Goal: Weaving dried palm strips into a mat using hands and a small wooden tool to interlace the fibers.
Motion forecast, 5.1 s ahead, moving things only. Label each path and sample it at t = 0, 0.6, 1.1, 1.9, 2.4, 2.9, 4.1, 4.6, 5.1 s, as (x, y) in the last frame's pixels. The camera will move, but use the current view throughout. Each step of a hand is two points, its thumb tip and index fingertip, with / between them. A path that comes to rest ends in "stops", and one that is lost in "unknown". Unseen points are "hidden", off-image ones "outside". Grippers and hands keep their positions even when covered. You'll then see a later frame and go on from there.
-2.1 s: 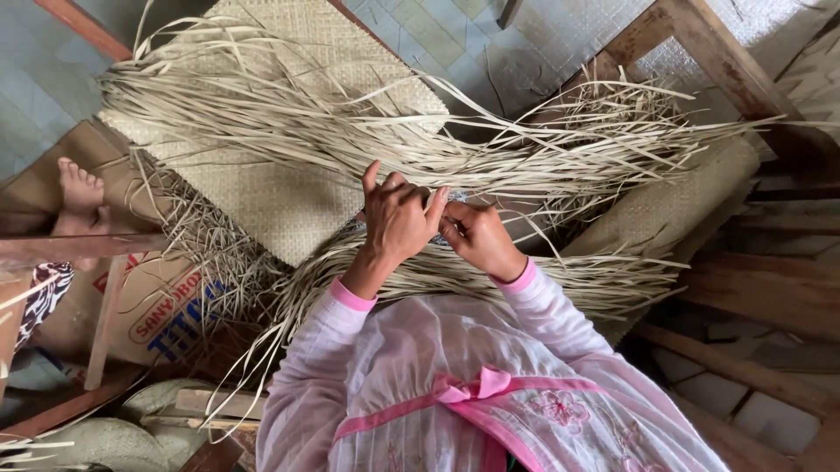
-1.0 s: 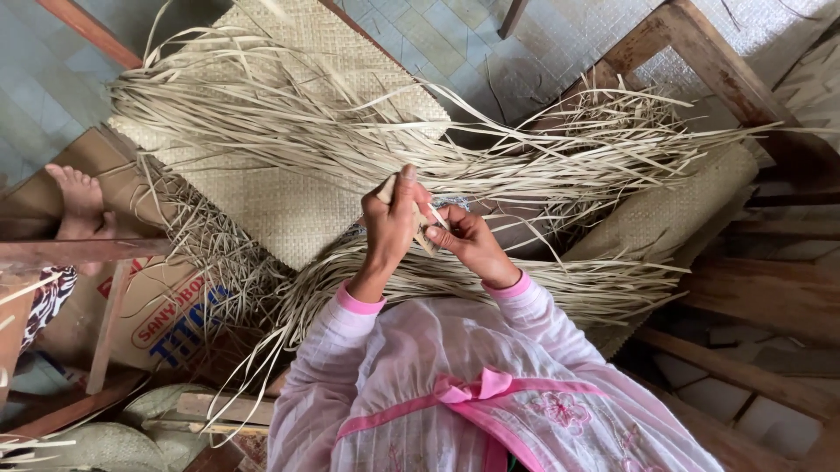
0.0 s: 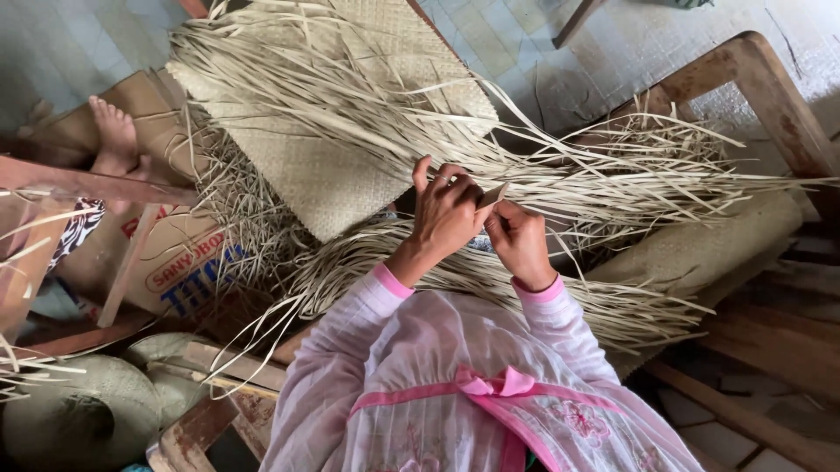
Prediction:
small flat wooden scraper: (483, 201) (454, 144) (382, 96) (432, 183) (494, 207) (416, 133) (473, 154) (347, 56) (577, 234)
single dried palm strip: (488, 207) (463, 188) (438, 189) (480, 180) (490, 221) (446, 199) (484, 203) (605, 228) (629, 164)
left hand: (499, 192)/(479, 196) (470, 143)/(451, 157) (391, 91)/(381, 104) (460, 165)/(446, 168) (502, 194)/(478, 203) (437, 131)/(416, 149) (495, 154)/(481, 160) (381, 67)/(369, 83) (578, 236)/(580, 223)
right hand: (486, 213)/(490, 229) (476, 210)/(473, 223) (496, 268)/(492, 263) (506, 226)/(501, 224) (488, 229)/(491, 234) (480, 249)/(480, 263) (493, 228)/(493, 245) (628, 272)/(617, 278) (651, 234)/(636, 234)

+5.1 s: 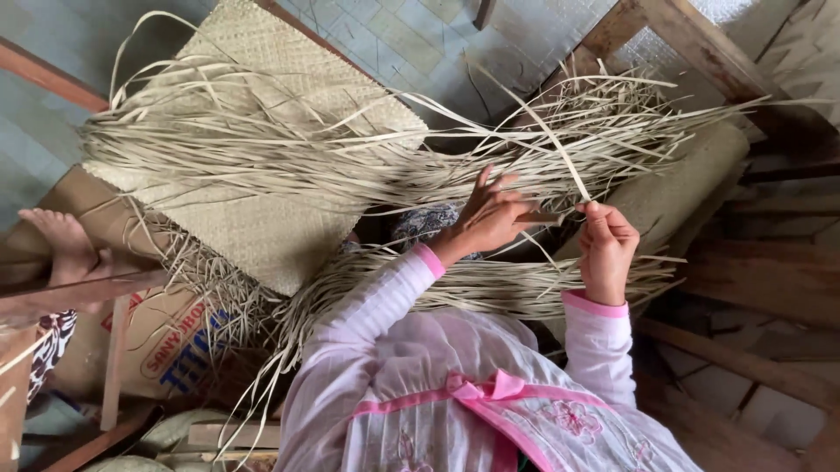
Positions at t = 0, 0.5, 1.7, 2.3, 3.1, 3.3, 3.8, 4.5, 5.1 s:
small flat wooden scraper: (530, 218) (496, 191) (312, 154) (433, 182) (447, 208) (423, 187) (262, 158) (448, 209) (423, 193)
single dried palm strip: (554, 142) (502, 194) (450, 186) (448, 213) (454, 223) (429, 216) (450, 210) (457, 220) (432, 219)
left hand: (532, 220)/(531, 206) (516, 189)/(503, 177) (328, 146)/(332, 146) (452, 180)/(434, 213) (466, 203)/(445, 219) (441, 181)/(425, 200) (283, 151)/(288, 158) (466, 202)/(452, 207) (441, 195)/(429, 204)
right hand: (594, 201)/(581, 205) (518, 203)/(513, 206) (495, 232)/(488, 229) (456, 232)/(453, 219) (450, 232)/(454, 245) (441, 231)/(444, 245) (488, 240)/(486, 245) (453, 227)/(461, 240) (435, 231)/(437, 240)

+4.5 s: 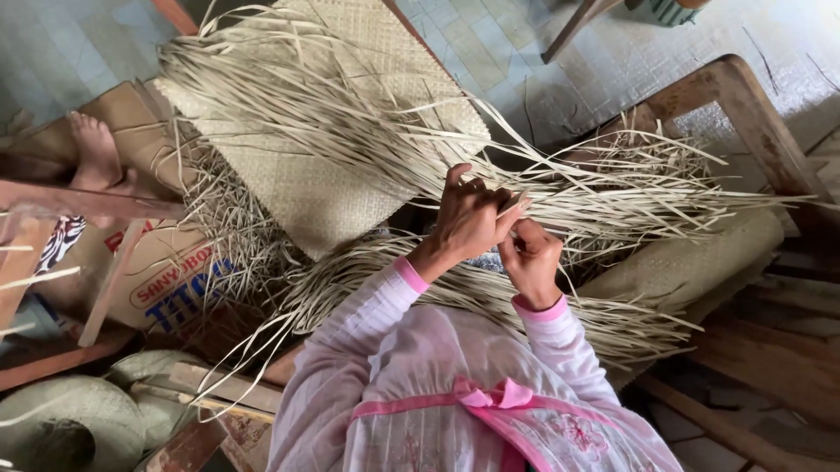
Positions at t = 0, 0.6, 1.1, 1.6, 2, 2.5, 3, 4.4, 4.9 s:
small flat wooden scraper: (507, 206) (485, 185) (416, 127) (467, 210) (519, 195) (418, 104) (484, 184) (517, 201) (501, 169)
single dried palm strip: (509, 220) (483, 214) (457, 210) (511, 209) (512, 221) (460, 197) (567, 116) (519, 213) (494, 208)
left hand: (528, 204)/(509, 206) (504, 191)/(485, 198) (436, 123)/(424, 145) (501, 210)/(494, 208) (541, 200)/(516, 208) (431, 100)/(418, 114) (507, 188)/(500, 183) (535, 196)/(510, 202) (519, 168)/(501, 170)
right hand: (500, 227)/(504, 242) (478, 227)/(478, 236) (498, 273)/(496, 287) (535, 230)/(523, 241) (504, 235)/(503, 249) (522, 282)/(516, 296) (540, 191)/(528, 191) (508, 216)/(511, 231) (501, 227)/(500, 235)

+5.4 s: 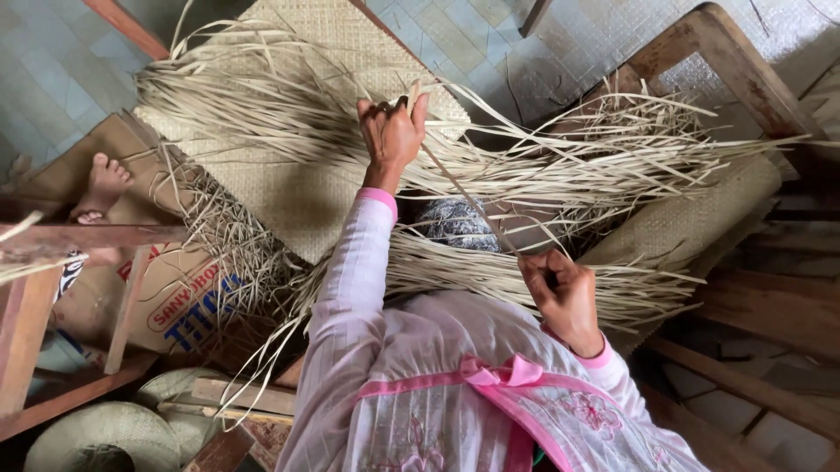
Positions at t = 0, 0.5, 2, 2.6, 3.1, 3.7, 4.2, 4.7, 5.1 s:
small flat wooden scraper: (411, 102) (420, 118) (397, 120) (442, 152) (478, 177) (405, 103) (417, 98) (481, 167) (526, 221)
single dried palm strip: (462, 191) (566, 116) (518, 100) (508, 170) (466, 200) (456, 175) outside (827, 258) outside
left hand: (425, 94)/(412, 120) (440, 121)/(425, 130) (427, 118)/(416, 143) (508, 184)/(497, 181) (497, 177)/(474, 182) (426, 97)/(404, 106) (425, 63)/(430, 97) (497, 136)/(496, 171) (528, 229)/(538, 217)
right hand: (522, 270)/(524, 271) (556, 211)/(557, 207) (532, 173)/(512, 173) (489, 193)/(488, 204) (478, 212)/(477, 218) (499, 250)/(498, 252) (683, 283)/(677, 283) (706, 310)/(720, 307) (638, 309)/(610, 330)

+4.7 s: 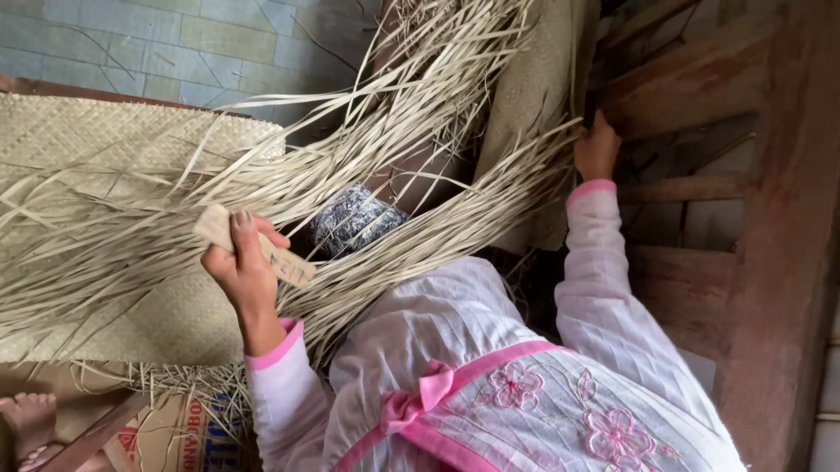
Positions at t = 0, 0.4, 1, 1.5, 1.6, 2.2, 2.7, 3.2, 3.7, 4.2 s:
small flat wooden scraper: (253, 246) (365, 217) (432, 246) (439, 258) (439, 266) (434, 253) (426, 248) (411, 237) (410, 241) (370, 339)
single dried palm strip: (577, 79) (587, 129) (587, 129) (587, 129) hidden hidden hidden (644, 82) hidden hidden
bundle of dried palm strips: (413, 243) (413, 243) (431, 246) (428, 259) (433, 263) (431, 256) (423, 250) (408, 247) (416, 241) (330, 310)
left hand: (235, 212)/(273, 233) (372, 224)/(373, 202) (449, 261)/(429, 234) (449, 267)/(430, 251) (450, 268)/(431, 252) (442, 268)/(438, 227) (431, 263)/(427, 237) (420, 248)/(413, 229) (417, 256)/(410, 230) (388, 318)/(377, 286)
right hand: (589, 128)/(598, 116) (532, 183)/(533, 209) (505, 157)/(507, 178) (514, 178)/(496, 176) (514, 182)/(494, 178) (524, 171)/(501, 158) (617, 152)/(611, 147) (636, 137)/(631, 135) (547, 186)/(557, 192) (349, 245)/(356, 246)

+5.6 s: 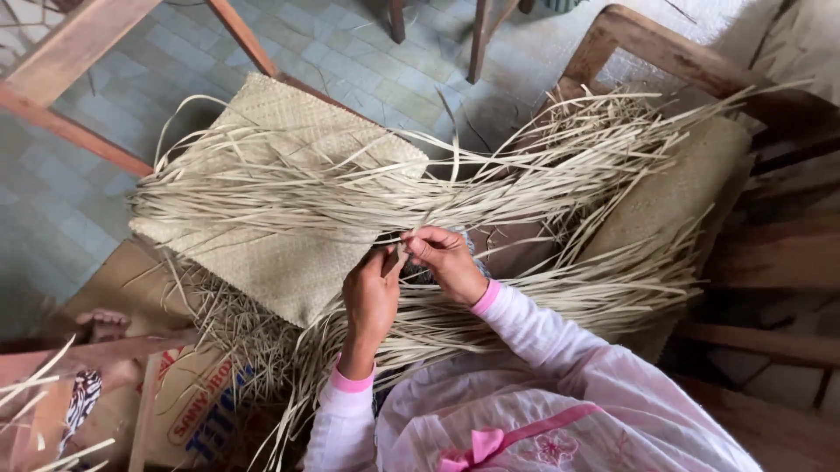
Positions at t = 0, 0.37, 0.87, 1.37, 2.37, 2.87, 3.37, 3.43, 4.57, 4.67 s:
small flat wooden scraper: (391, 260) (325, 303) (233, 339) (280, 299) (447, 344) (367, 283) (262, 277) (230, 276) (391, 224) (392, 224)
single dried palm strip: (427, 216) (479, 95) (575, 194) (636, 93) (700, 167) (394, 257) (341, 267) (330, 265) (307, 246) (307, 250)
left hand: (399, 260)/(398, 256) (344, 288)/(342, 263) (236, 308)/(231, 295) (296, 308)/(279, 278) (442, 327)/(467, 307) (384, 277)/(392, 249) (270, 277)/(277, 262) (242, 270)/(247, 257) (390, 224)/(374, 233) (396, 227)/(378, 240)
right hand: (412, 238)/(408, 239) (469, 140)/(464, 150) (759, 144)/(742, 140) (649, 164)/(641, 164) (614, 231)/(626, 237) (408, 267)/(404, 258) (422, 274)/(422, 276) (422, 271)/(420, 275) (399, 260)/(396, 259) (398, 259)/(400, 265)

